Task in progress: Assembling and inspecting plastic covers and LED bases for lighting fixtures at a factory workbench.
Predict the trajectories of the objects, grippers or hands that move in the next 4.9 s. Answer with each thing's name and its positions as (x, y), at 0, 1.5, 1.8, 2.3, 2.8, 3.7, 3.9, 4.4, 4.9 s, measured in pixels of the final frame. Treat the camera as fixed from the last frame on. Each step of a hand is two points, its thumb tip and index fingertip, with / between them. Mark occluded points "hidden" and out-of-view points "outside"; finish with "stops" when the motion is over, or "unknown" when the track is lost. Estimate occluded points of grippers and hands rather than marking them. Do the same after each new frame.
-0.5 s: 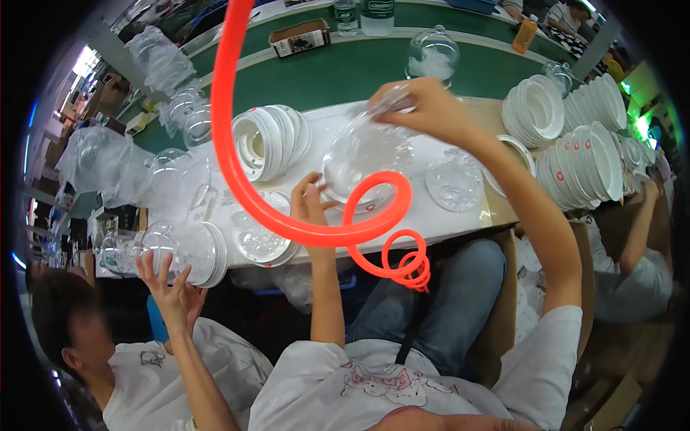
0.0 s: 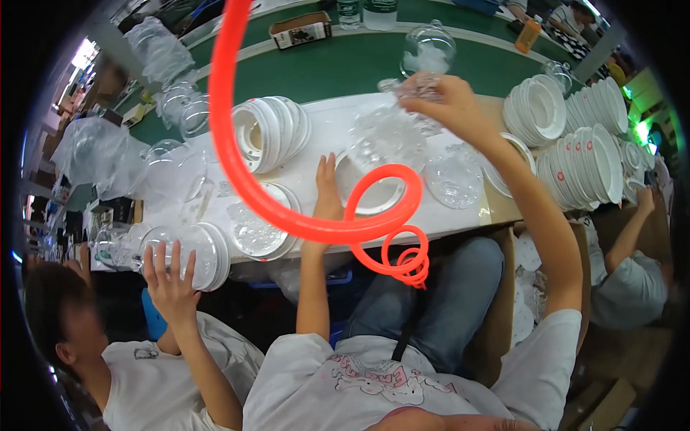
clear plastic disc with ornament: (390, 135) (376, 183) (379, 183) (378, 183) (372, 183) (383, 185) (367, 174) (397, 160) (397, 160)
white round lamp base: (370, 183) (377, 193) (377, 193) (378, 192) (372, 192) (373, 194) (367, 183) (391, 170) (391, 170)
left hand: (374, 219)/(335, 158) (317, 302)/(271, 207) (298, 260)/(282, 202) (397, 222)/(337, 182) (402, 214)/(352, 189) (386, 221)/(328, 180) (375, 215)/(316, 172) (378, 225)/(363, 143) (358, 151)/(342, 128)
right hand: (407, 100)/(405, 92) (386, 147)/(392, 140) (390, 147)/(396, 139) (387, 146)/(392, 137) (381, 152)/(386, 137) (371, 154)/(386, 118) (453, 161)/(467, 125) (535, 180)/(535, 169) (521, 200)/(519, 191)

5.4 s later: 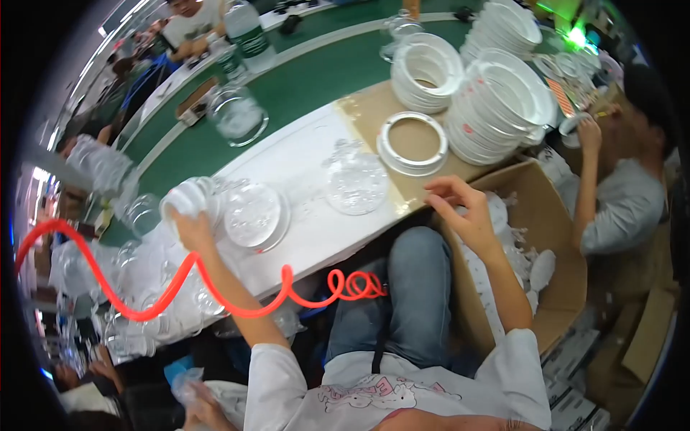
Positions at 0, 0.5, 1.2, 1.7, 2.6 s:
white round lamp base: (183, 210) (185, 205) (162, 200) (246, 148) (353, 206)
clear plastic disc with ornament: (356, 181) (356, 181) (356, 181) (360, 183) (394, 187)
left hand: (203, 211)/(170, 207) (195, 203)/(165, 201) (188, 192)/(167, 187) (273, 188)/(259, 156) (320, 221)/(342, 210)
right hand: (435, 198)/(430, 186) (436, 200)/(432, 188) (436, 204)/(431, 195) (349, 159)/(333, 140) (422, 140)/(414, 125)

